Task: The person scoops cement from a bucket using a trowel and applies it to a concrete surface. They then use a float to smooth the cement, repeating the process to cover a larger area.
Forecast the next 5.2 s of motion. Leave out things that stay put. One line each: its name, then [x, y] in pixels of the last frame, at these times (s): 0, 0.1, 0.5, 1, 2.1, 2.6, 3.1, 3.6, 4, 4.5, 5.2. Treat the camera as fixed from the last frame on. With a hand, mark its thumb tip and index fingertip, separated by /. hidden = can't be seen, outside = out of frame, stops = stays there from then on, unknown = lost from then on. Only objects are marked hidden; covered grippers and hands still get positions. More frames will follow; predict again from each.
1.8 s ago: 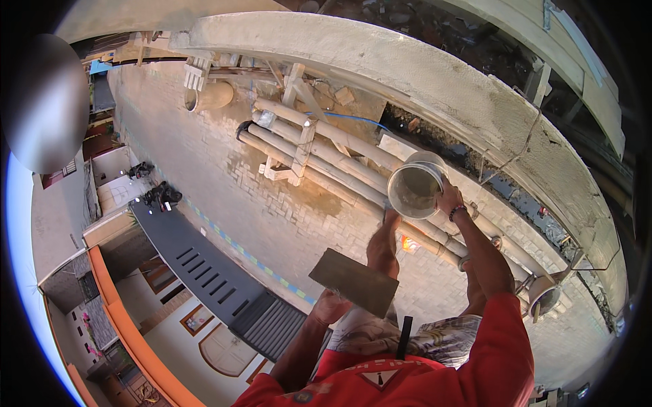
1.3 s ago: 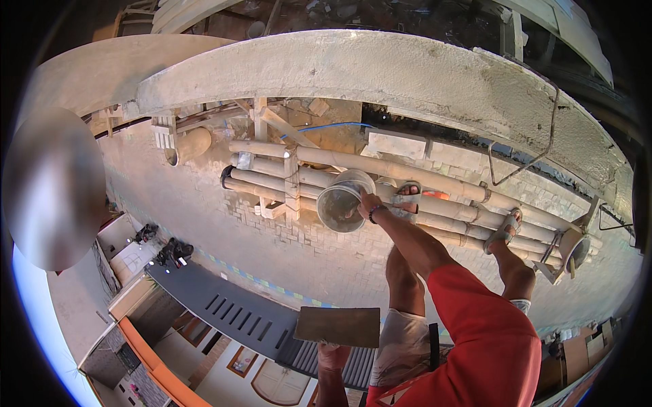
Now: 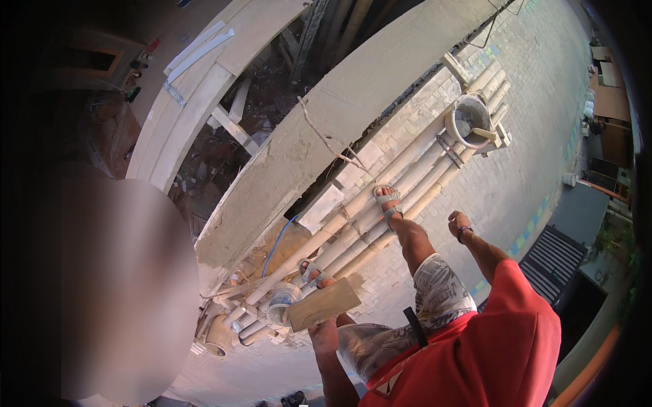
rectangular plastering float: [323, 304] [326, 292] [339, 221] [370, 162] [375, 150] [395, 133] [403, 143] [401, 146] [404, 146] [392, 136] [394, 154]
pinkish cement bucket: [470, 121] [470, 121] [470, 121] [469, 117] [419, 178] stops
wooden-handled trowel: [475, 130] [475, 130] [475, 130] [475, 130] [475, 130] [432, 170] [436, 173] [437, 175] [428, 183] [424, 185] [443, 172]
left hand: [324, 313]/[318, 301] [330, 302]/[322, 289] [342, 230]/[342, 221] [370, 171]/[371, 166] [368, 153]/[380, 147] [394, 137]/[392, 139] [408, 150]/[395, 142] [408, 153]/[397, 145] [410, 153]/[398, 143] [394, 141]/[384, 133] [386, 158]/[391, 146]
right hand: [452, 219]/[449, 217] [452, 223]/[446, 220] [457, 164]/[457, 168] [475, 133]/[471, 134] [441, 197]/[457, 188] [440, 186]/[443, 181] [440, 180]/[443, 176] [445, 188]/[444, 184] [438, 192]/[437, 189] [439, 198]/[436, 194] [445, 201]/[441, 191]

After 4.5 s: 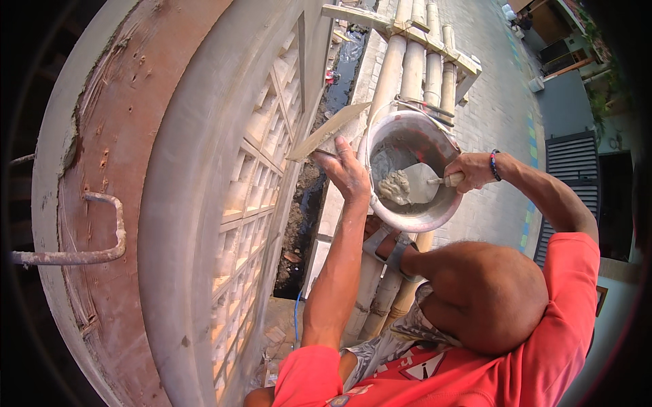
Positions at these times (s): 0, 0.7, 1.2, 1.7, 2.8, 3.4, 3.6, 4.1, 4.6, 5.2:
rectangular plastering float: [328, 132] [342, 156] [363, 194] [344, 205] [320, 190] [375, 173] [384, 161] [414, 116] hidden hidden
wooden-handled trowel: [426, 183] [449, 138] [388, 173] [383, 182] [429, 156] [426, 200] [424, 223] [407, 306] stops
left hand: [335, 137]/[316, 137] [327, 171]/[328, 145] [304, 191]/[343, 158] [285, 200]/[319, 163] [265, 193]/[299, 157] [345, 188]/[354, 138] [360, 180]/[359, 126] [391, 155]/[371, 75] unknown
right hand: [461, 189]/[452, 186] [484, 185]/[465, 174] [385, 193]/[386, 168] [387, 193]/[385, 169] [456, 168]/[462, 168] [421, 157]/[421, 152] [412, 151]/[411, 144] [394, 116]/[376, 116] [495, 55]/[283, 125] unknown

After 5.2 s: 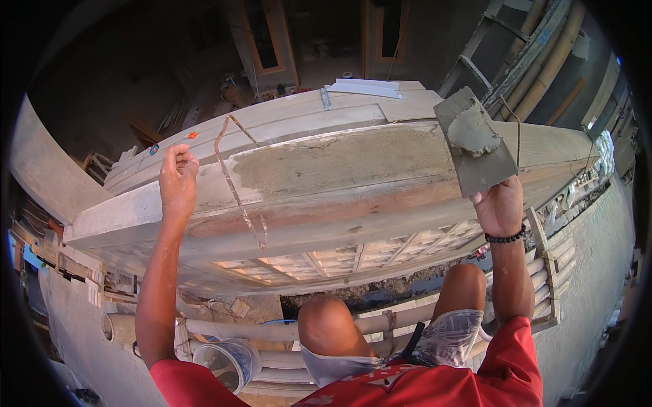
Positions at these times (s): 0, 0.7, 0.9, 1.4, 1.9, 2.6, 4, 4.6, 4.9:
rectangular plastering float: [475, 140] [403, 148] [402, 152] [420, 187] [432, 186] [492, 225] [489, 166] [344, 174] [361, 174]
left hand: [192, 160]/[187, 148] [240, 165]/[245, 150] [240, 169]/[245, 154] [232, 175]/[242, 154] [230, 173]/[239, 157] [230, 172]/[238, 158] [232, 173]/[239, 157] stops
right hand: [497, 160]/[481, 146] [420, 163]/[427, 126] [420, 170]/[427, 132] [431, 214]/[442, 176] [453, 211]/[456, 173] [506, 236]/[507, 205] [506, 181]/[511, 156] [365, 180]/[364, 151] [394, 178]/[389, 150]

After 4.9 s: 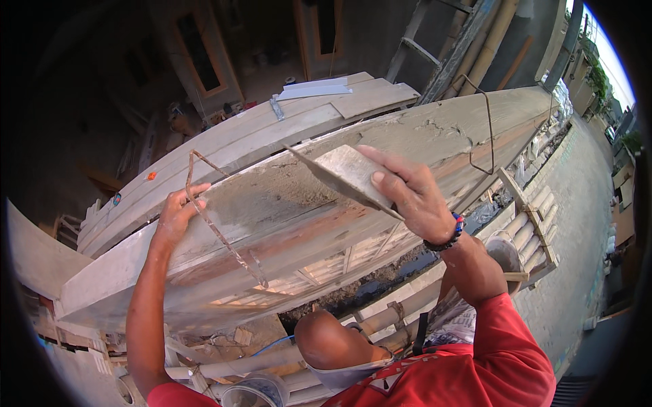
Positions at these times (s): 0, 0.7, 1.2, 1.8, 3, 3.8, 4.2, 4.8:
rectangular plastering float: [344, 179] [401, 134] [329, 179] [425, 116] [317, 121] [397, 133] [434, 142] [451, 122]
right hand: [381, 176]/[367, 148] [422, 131]/[416, 112] [358, 176]/[347, 149] [447, 111]/[435, 101] [328, 113]/[319, 103] [409, 137]/[402, 110] [450, 141]/[442, 121] [472, 128]/[468, 106]

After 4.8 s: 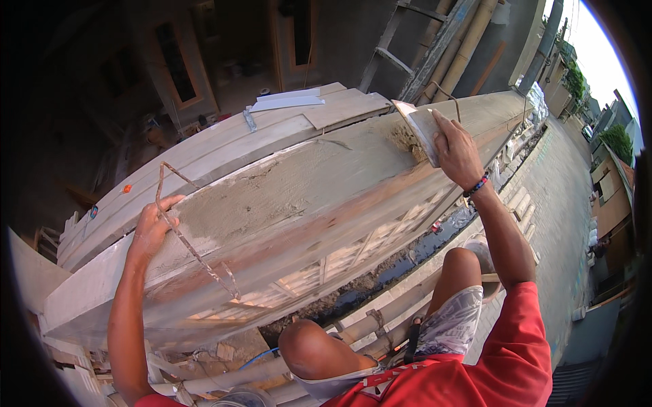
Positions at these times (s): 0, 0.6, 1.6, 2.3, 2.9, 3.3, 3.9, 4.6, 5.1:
rectangular plastering float: [419, 131] [306, 178] [382, 122] [306, 160] [365, 259] [332, 194] [440, 238] [461, 149] [426, 130]
right hand: [441, 136]/[436, 114] [327, 175]/[319, 149] [409, 113]/[391, 104] [326, 183]/[324, 130] [391, 277]/[378, 241] [364, 209]/[344, 169] [465, 245]/[457, 213] [479, 157]/[478, 137] [445, 132]/[444, 112]

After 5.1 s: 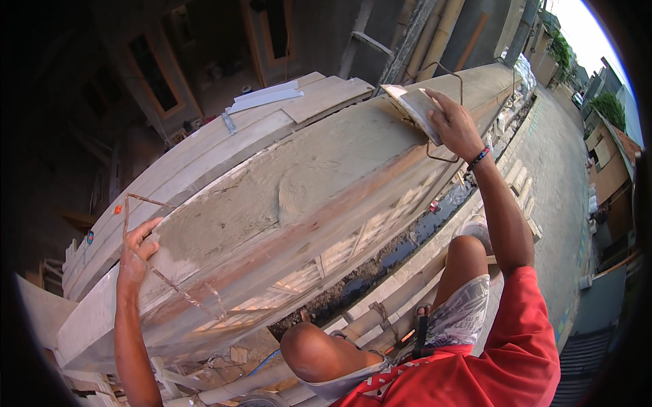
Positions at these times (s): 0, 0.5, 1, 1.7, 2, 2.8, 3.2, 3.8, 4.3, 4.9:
rectangular plastering float: [413, 112] [399, 120] [442, 143] [423, 168] [424, 165] [407, 172] [448, 142] [399, 141] [429, 128] [327, 151]
right hand: [434, 112]/[431, 91] [416, 118]/[408, 98] [461, 161]/[456, 132] [425, 177]/[440, 169] [426, 170]/[444, 163] [416, 193]/[428, 168] [463, 160]/[463, 135] [424, 140]/[413, 117] [453, 131]/[446, 108] [345, 143]/[339, 124]

